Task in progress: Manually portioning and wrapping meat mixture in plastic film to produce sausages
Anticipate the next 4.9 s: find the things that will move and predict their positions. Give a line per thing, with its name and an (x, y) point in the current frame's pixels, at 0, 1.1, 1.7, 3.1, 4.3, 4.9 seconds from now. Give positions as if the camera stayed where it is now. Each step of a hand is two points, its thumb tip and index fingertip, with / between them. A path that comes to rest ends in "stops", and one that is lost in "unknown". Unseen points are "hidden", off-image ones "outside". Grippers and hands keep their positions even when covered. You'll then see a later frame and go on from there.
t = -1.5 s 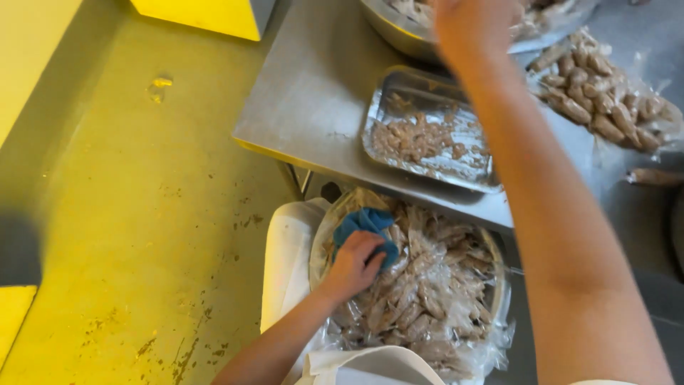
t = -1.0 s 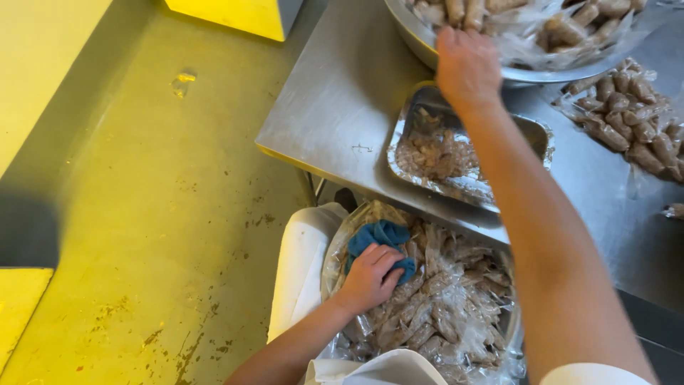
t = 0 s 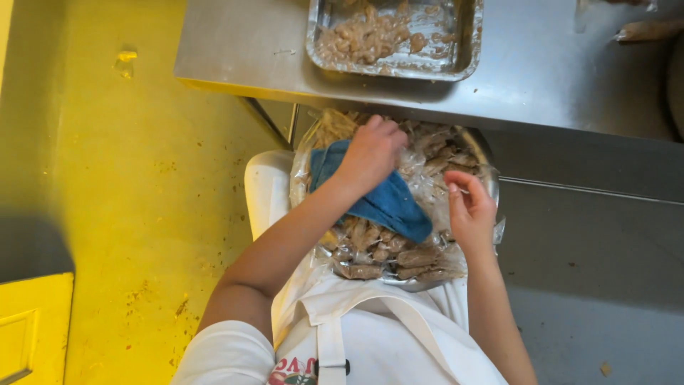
blue cloth: (379, 198) (379, 198) (379, 198) (379, 198) (379, 198) (363, 175)
plastic-wrapped sausage: hidden (412, 220) (444, 201) (416, 211) (406, 223) (396, 205)
left hand: (407, 147)/(399, 149) (376, 127)/(377, 109) (406, 177)/(409, 163) (410, 204)/(408, 204) (408, 194)/(412, 191) (389, 187)/(390, 184)
right hand: (453, 184)/(450, 170) (414, 191)/(403, 199) (444, 196)/(437, 206) (418, 200)/(414, 195) (407, 204)/(396, 206) (396, 200)/(391, 207)

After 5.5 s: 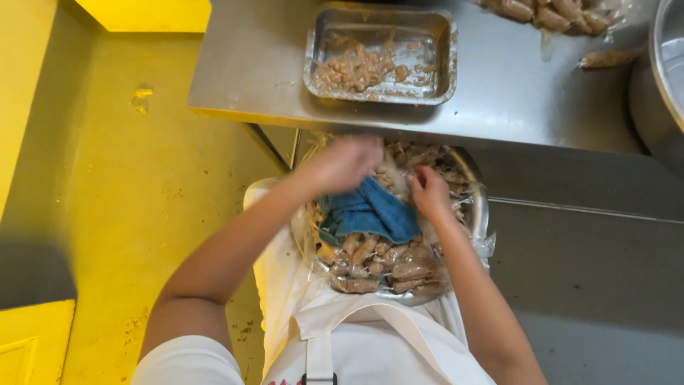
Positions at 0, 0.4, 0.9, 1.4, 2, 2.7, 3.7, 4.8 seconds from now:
blue cloth: (369, 212) (369, 212) (369, 212) (369, 212) (369, 212) (369, 212) (369, 212) (354, 195)
plastic-wrapped sausage: hidden (418, 196) (404, 221) (411, 212) (489, 224) (400, 176) (403, 218) (378, 222)
left hand: (374, 171)/(376, 155) (409, 196)/(417, 190) (391, 137)/(400, 156) (406, 203)/(418, 184) (342, 92)/(360, 79) (411, 198)/(416, 203) (398, 217)/(398, 209) (368, 202)/(369, 199)
right hand: (412, 179)/(417, 174) (423, 181)/(417, 176) (412, 197)/(402, 203) (404, 197)/(392, 194) (485, 208)/(471, 215) (425, 173)/(419, 173) (404, 213)/(414, 207) (374, 219)/(370, 223)

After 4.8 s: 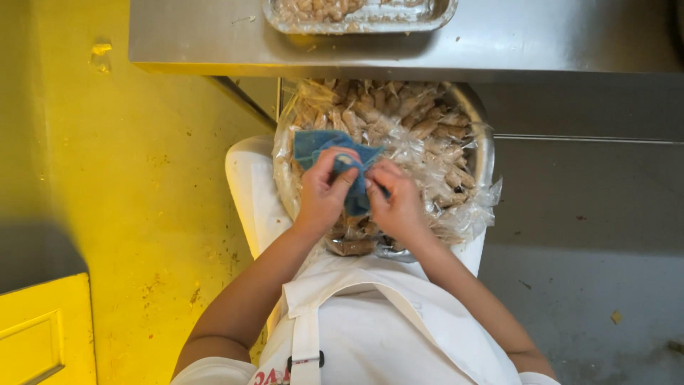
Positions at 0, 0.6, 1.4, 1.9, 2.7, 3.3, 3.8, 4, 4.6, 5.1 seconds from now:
blue cloth: (337, 158) (310, 175) stops
plastic-wrapped sausage: hidden hidden (416, 182) (417, 179) (485, 175) (455, 174) (403, 127) (408, 153) (400, 165) (403, 169)
left hand: (355, 163)/(355, 160) (357, 75)/(360, 54) (405, 89)/(413, 115) (383, 121)/(397, 97) (316, 23)/outside (316, 64)/outside (417, 171)/(421, 182) (414, 141)/(411, 122) (402, 148)/(400, 150) (394, 168)/(391, 166)
right hand: (365, 181)/(360, 185) (435, 183)/(433, 166) (417, 143)/(404, 151) (417, 157)/(404, 161) (492, 155)/(474, 168) (451, 164)/(443, 166) (422, 118)/(417, 121) (423, 129)/(418, 135) (399, 170)/(402, 165) (404, 162)/(406, 150)

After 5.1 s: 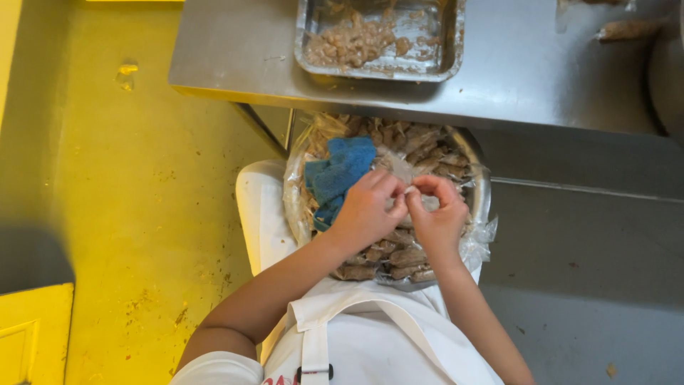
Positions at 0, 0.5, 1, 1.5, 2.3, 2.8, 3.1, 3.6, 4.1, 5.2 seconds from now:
blue cloth: (338, 174) (338, 174) (356, 190) (357, 183) (364, 174) stops
plastic-wrapped sausage: (409, 197) (397, 210) (397, 216) (388, 197) hidden hidden hidden hidden hidden hidden
plastic-wrapped sausage: hidden hidden hidden hidden (411, 205) (402, 209) (399, 219) (404, 208) (477, 202) (384, 191)
left hand: (401, 196)/(399, 193) (393, 207)/(396, 204) (369, 167)/(372, 151) (380, 180)/(382, 169) (400, 99)/(416, 64) (418, 149)/(427, 161) (383, 127)/(392, 140) (400, 194)/(403, 186) (337, 56)/(356, 42) (286, 80)/(279, 56)
right hand: (410, 191)/(413, 180) (400, 208)/(398, 202) (402, 194)/(394, 193) (383, 193)/(377, 195) (421, 206)/(416, 207) (422, 184)/(414, 170) (412, 200)/(404, 204) (404, 194)/(400, 201) (482, 193)/(468, 204) (406, 179)/(402, 174)

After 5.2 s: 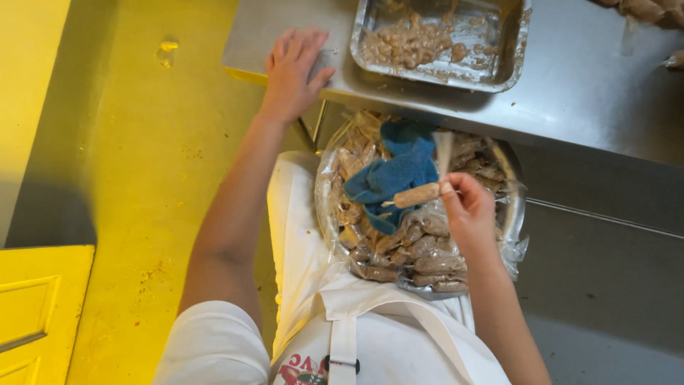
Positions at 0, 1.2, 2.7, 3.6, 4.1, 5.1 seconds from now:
blue cloth: (395, 173) (395, 173) (423, 172) (410, 191) (410, 159) (410, 159)
plastic-wrapped sausage: (419, 195) (444, 185) (429, 212) hidden hidden hidden
plastic-wrapped sausage: hidden hidden hidden hidden (498, 207) (458, 183)
left hand: (335, 72)/(331, 48) (391, 110)/(397, 111) (424, 188)/(426, 162) (429, 148)/(439, 138) (481, 211)/(485, 212) (476, 160)/(481, 182)
right hand: (443, 185)/(440, 180) (467, 188)/(467, 186) (439, 190)/(433, 192) (474, 196)/(485, 189) (512, 187)/(502, 176) (452, 187)/(437, 181)

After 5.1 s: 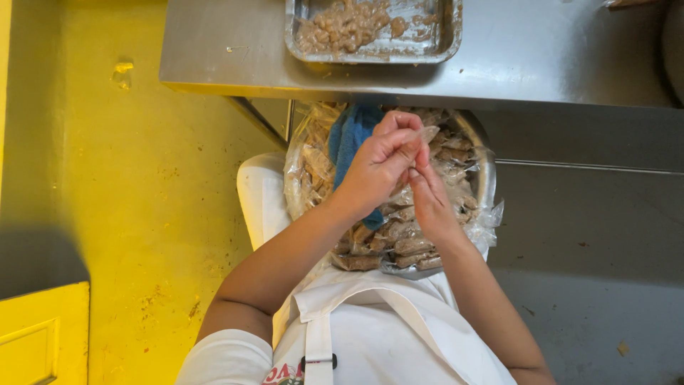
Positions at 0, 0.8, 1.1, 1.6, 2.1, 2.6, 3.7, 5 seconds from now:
plastic-wrapped sausage: (413, 166) (398, 173) (407, 177) (396, 176) (401, 169) (408, 182) (404, 189) (407, 201)
left hand: (421, 141)/(431, 162) (289, 84)/(272, 65) (291, 84)/(284, 62) (294, 96)/(290, 91) (403, 164)/(406, 160) (283, 70)/(283, 62) (397, 188)/(394, 186) (400, 156)/(403, 147)
right hand: (412, 170)/(396, 166) (399, 174)/(390, 179) (409, 170)/(399, 173) (409, 169)/(401, 169) (415, 161)/(412, 155) (408, 169)/(404, 176) (405, 185)/(409, 175) (420, 179)/(411, 180)

